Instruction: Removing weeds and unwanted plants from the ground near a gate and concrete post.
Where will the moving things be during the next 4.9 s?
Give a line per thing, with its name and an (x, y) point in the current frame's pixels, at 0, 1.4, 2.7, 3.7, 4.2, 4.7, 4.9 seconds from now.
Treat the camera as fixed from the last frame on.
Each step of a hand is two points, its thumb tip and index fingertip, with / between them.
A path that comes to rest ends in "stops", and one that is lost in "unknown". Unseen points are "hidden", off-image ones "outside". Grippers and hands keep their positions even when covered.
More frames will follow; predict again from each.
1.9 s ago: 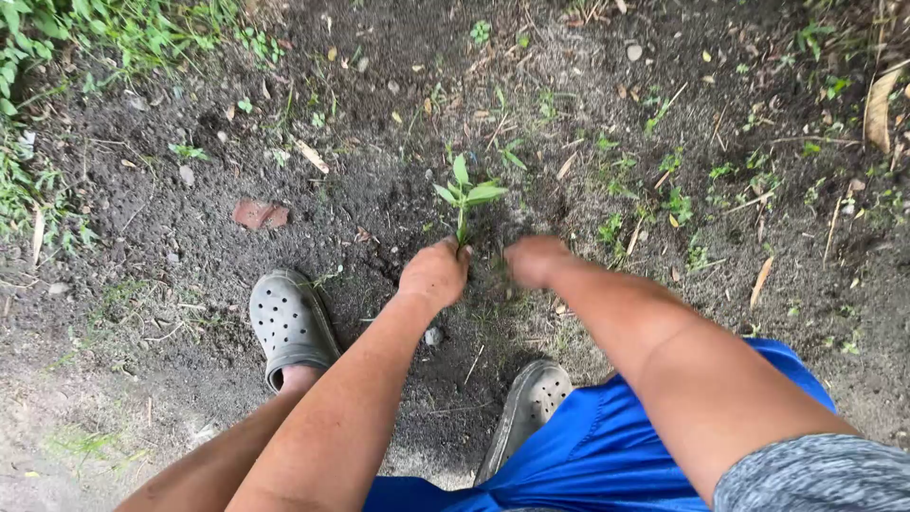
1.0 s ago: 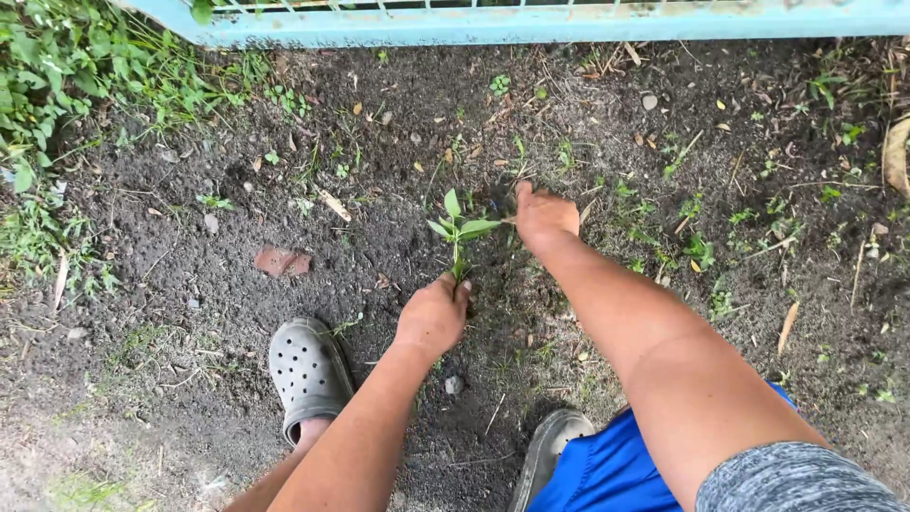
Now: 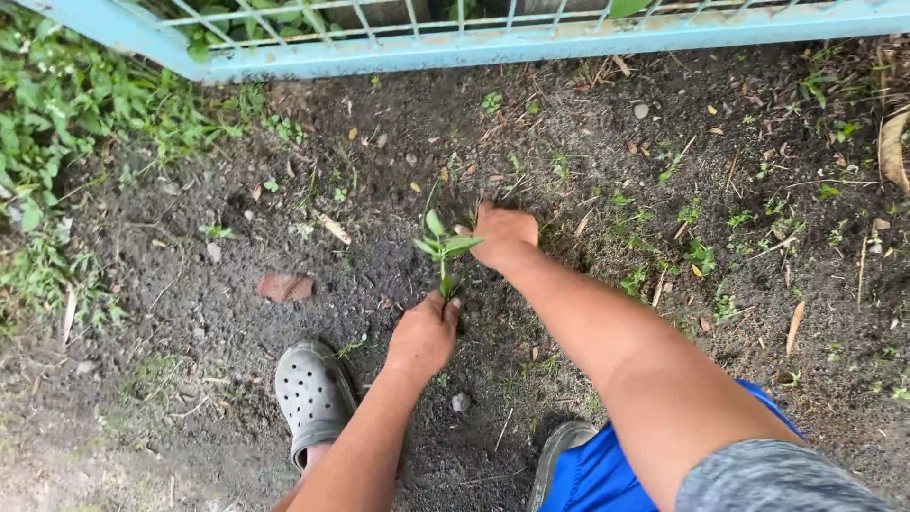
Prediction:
leafy green weed bunch: (442, 252) (544, 219) (587, 227) (599, 240) (602, 255) (596, 257) (594, 256)
small clump of grassy weeds: (469, 220) (609, 183) (627, 225) (631, 276) (661, 284) (693, 250) (714, 253)
left hand: (453, 302)/(444, 307) (550, 277)/(529, 287) (584, 284)/(566, 282) (602, 291)/(577, 292) (603, 306)/(579, 305) (597, 310)/(570, 309) (594, 309)/(568, 311)
right hand: (463, 228)/(496, 218) (627, 184)/(634, 189) (622, 242)/(641, 221) (639, 289)/(639, 272) (666, 299)/(670, 275) (694, 263)/(708, 258) (718, 249)/(707, 244)

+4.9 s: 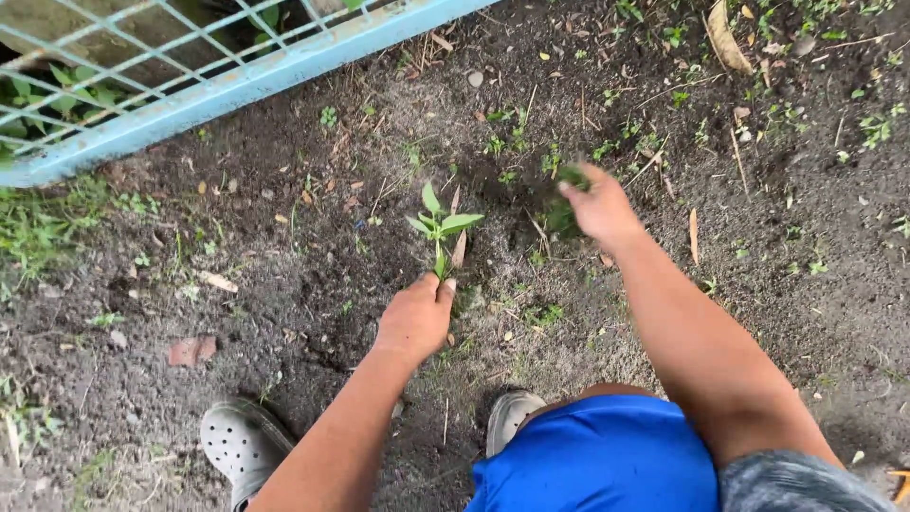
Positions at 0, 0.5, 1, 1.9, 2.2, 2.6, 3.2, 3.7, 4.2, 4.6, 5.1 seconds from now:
leafy green weed bunch: (438, 230) (464, 241) (471, 244) (496, 326) (473, 277) (470, 195) (417, 205) (394, 210) (378, 208) (360, 217) (371, 187)
small clump of grassy weeds: (567, 192) (541, 315) (517, 315) (523, 265) (504, 304) (534, 217) (533, 139) (519, 110) (431, 123) (397, 120) (446, 172)
left hand: (449, 282)/(435, 291) (473, 288)/(459, 295) (477, 292)/(463, 296) (449, 359)/(460, 344) (449, 317)/(443, 309) (468, 257)/(452, 250) (436, 267)/(421, 267) (416, 269)/(402, 270) (402, 264)/(389, 269) (378, 273)/(371, 276) (342, 236)/(337, 228)
right hand: (566, 187)/(561, 185) (543, 329)/(555, 310) (525, 326)/(524, 305) (536, 274)/(538, 258) (511, 328)/(524, 293) (544, 225)/(553, 213) (537, 146)/(545, 144) (524, 121)/(537, 114) (439, 138)/(444, 121) (410, 136)/(406, 124) (460, 189)/(462, 152)

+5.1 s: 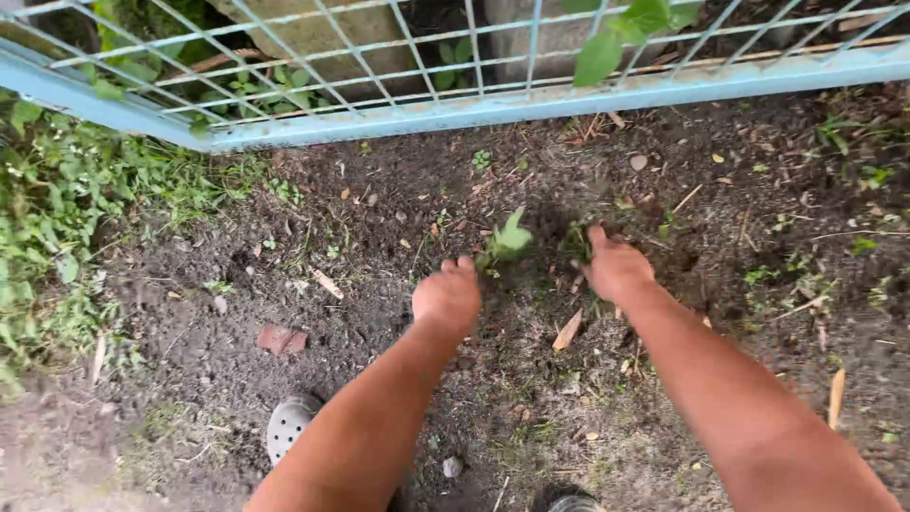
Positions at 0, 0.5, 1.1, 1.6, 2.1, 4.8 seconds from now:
leafy green weed bunch: (503, 242) (518, 239) (584, 309) (668, 311) (645, 321) (520, 255)
small clump of grassy weeds: (577, 245) (571, 307) (651, 260) (763, 266) (788, 261) (604, 210)
left hand: (461, 281)/(457, 270) (470, 257)/(466, 262) (558, 340)/(537, 340) (643, 340)/(612, 342) (622, 352)/(595, 350) (494, 299)/(480, 288)
right hand: (587, 266)/(600, 230) (593, 327)/(588, 313) (665, 289)/(670, 272) (759, 285)/(788, 273) (795, 291)/(818, 272) (601, 194)/(620, 173)

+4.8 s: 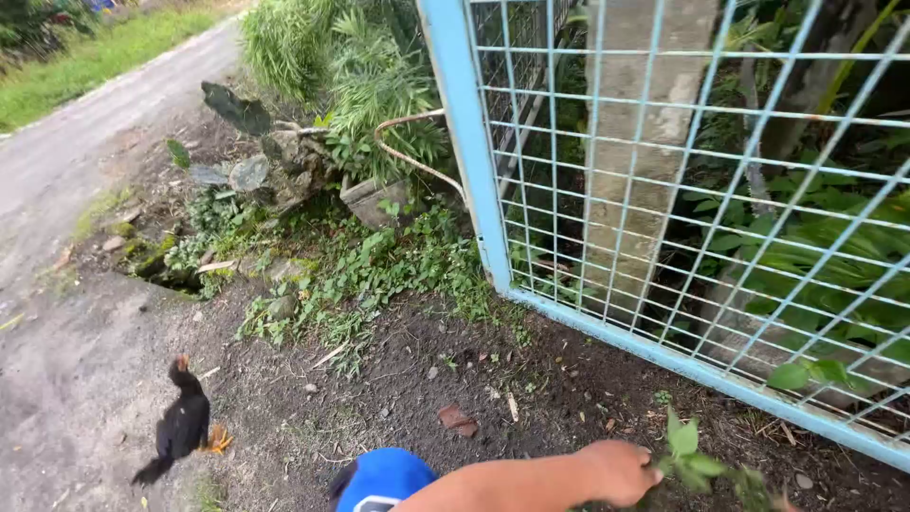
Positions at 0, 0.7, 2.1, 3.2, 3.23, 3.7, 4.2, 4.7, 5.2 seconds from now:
leafy green weed bunch: (685, 458) hidden (446, 254) (464, 293) (472, 297) (480, 304) (451, 290) (441, 276) (464, 316)
left hand: (657, 473)/(639, 468) (579, 340)/(568, 329) (456, 254)/(463, 259) (450, 308)/(454, 301) (454, 310)/(460, 301) (458, 294)/(460, 294) (459, 308)/(440, 303) (433, 298)/(433, 295) (457, 324)/(455, 317)
right hand: (752, 471)/(772, 467) (624, 346)/(610, 340) (447, 251)/(460, 255) (480, 337)/(480, 335) (481, 339)/(482, 339) (471, 323)/(469, 320) (480, 338)/(481, 335) (486, 318)/(503, 309) (477, 315)/(479, 302)

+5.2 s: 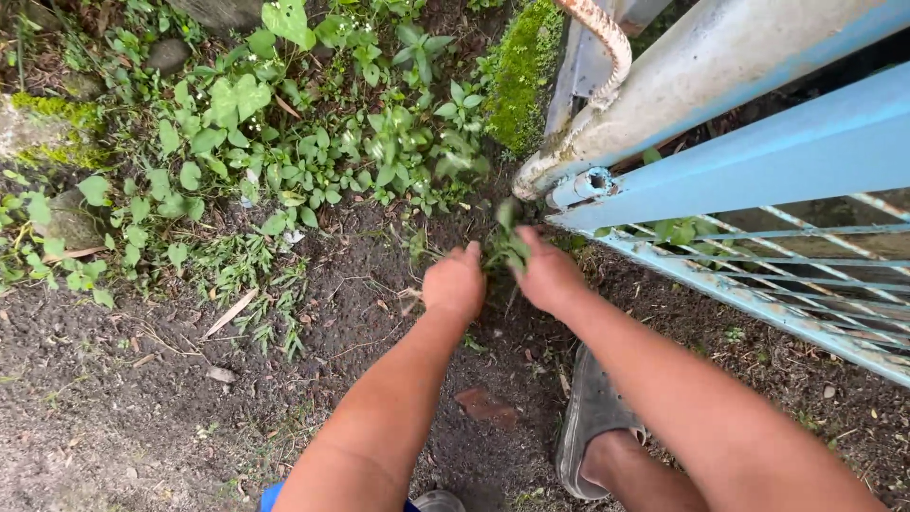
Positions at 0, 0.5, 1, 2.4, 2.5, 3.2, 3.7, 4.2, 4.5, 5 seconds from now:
leafy green weed bunch: (486, 253) (452, 217) (470, 304) (439, 159) (484, 228) (388, 156) (485, 259) (387, 198) (414, 182) (187, 228)
small clump of grassy weeds: hidden hidden hidden (526, 263) (534, 249) (521, 213) (472, 194) (532, 263) (513, 269) hidden
left hand: (478, 272)/(467, 252) (438, 236)/(432, 216) (467, 332)/(458, 313) (467, 205)/(467, 206) (456, 235)/(461, 229) (424, 161)/(413, 122) (444, 257)/(450, 246) (382, 207)/(376, 198) (398, 214)/(393, 203) (237, 279)/(202, 253)
right hand: (520, 264)/(518, 235) (544, 275)/(543, 265) (558, 249)/(568, 251) (547, 262)/(546, 256) (558, 257)/(542, 240) (572, 233)/(537, 207) (520, 221)/(493, 204) (563, 290)/(543, 277) (546, 285)/(533, 273) (367, 260)/(347, 247)

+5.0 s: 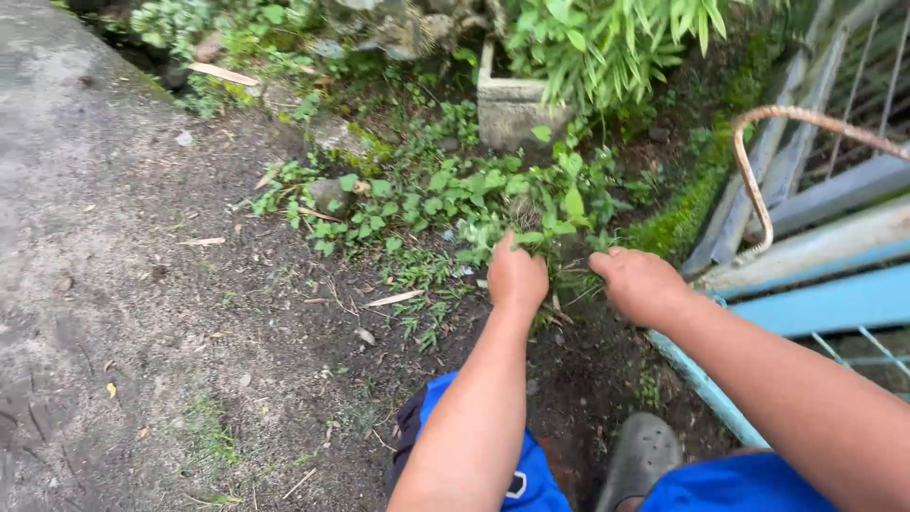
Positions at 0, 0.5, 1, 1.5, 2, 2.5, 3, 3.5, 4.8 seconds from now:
leafy green weed bunch: (533, 228) (468, 231) (499, 257) (504, 260) (466, 236) (440, 272) (465, 240) (477, 257) (535, 239)
vine with heart-shaped leaves: (469, 192) (469, 192) (469, 192) (465, 194) (471, 179) (439, 192) (531, 242) (497, 213) (537, 196)
left hand: (540, 260)/(524, 242) (469, 247)/(462, 240) (483, 272)/(473, 254) (487, 280)/(472, 261) (454, 256)/(438, 243) (429, 293)/(411, 280) (454, 262)/(439, 247) (460, 276)/(447, 256) (512, 248)/(505, 225)
right hand: (616, 279)/(606, 270) (556, 286)/(533, 278) (499, 270)/(491, 260) (490, 233)/(489, 236) (513, 212)/(505, 205) (457, 209)/(443, 206) (558, 273)/(566, 273) (509, 226)/(505, 223) (578, 208)/(578, 185)

